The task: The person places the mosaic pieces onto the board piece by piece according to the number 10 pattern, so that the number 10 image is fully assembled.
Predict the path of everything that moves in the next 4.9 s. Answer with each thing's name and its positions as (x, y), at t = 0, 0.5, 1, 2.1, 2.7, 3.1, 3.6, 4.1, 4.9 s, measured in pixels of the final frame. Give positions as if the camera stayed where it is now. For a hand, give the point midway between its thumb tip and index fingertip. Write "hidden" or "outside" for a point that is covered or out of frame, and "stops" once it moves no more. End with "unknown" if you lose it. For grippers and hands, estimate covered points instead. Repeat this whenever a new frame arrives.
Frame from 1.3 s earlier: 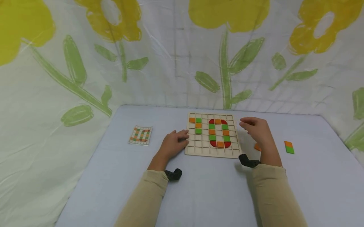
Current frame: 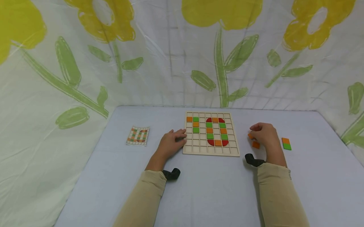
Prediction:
orange square tile: (251, 136) (236, 129) (200, 133) (196, 135) stops
orange square tile: (286, 141) (286, 141) (286, 141) (286, 141) (286, 141) (284, 139) (281, 137) (266, 131) (266, 131)
green square tile: (287, 147) (287, 147) (287, 147) (287, 147) (287, 147) hidden hidden hidden (200, 143)
right hand: (248, 131) (235, 125) (197, 132) (192, 137) (213, 128) (268, 128) (279, 139) (259, 135) (199, 142)

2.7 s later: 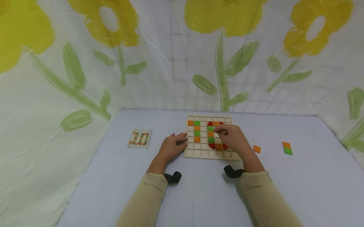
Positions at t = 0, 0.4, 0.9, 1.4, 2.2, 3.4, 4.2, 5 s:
orange square tile: (257, 149) (257, 149) (257, 149) (257, 149) (257, 149) (257, 149) (255, 146) (213, 141)
orange square tile: (286, 145) (284, 143) (282, 141) (267, 135) stops
green square tile: (288, 151) hidden hidden hidden (201, 146) (197, 144) stops
right hand: (214, 132) (268, 132) (279, 143) (260, 139) (200, 145) (199, 143) (252, 145) (210, 141)

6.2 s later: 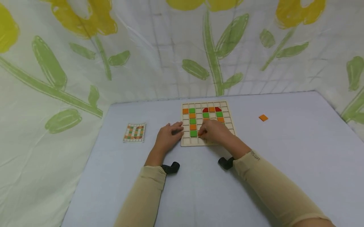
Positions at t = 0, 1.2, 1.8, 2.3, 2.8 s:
orange square tile: (263, 117) hidden (255, 115) (225, 114) (185, 131)
right hand: (197, 137) (255, 115) (250, 120) (223, 117) (183, 132)

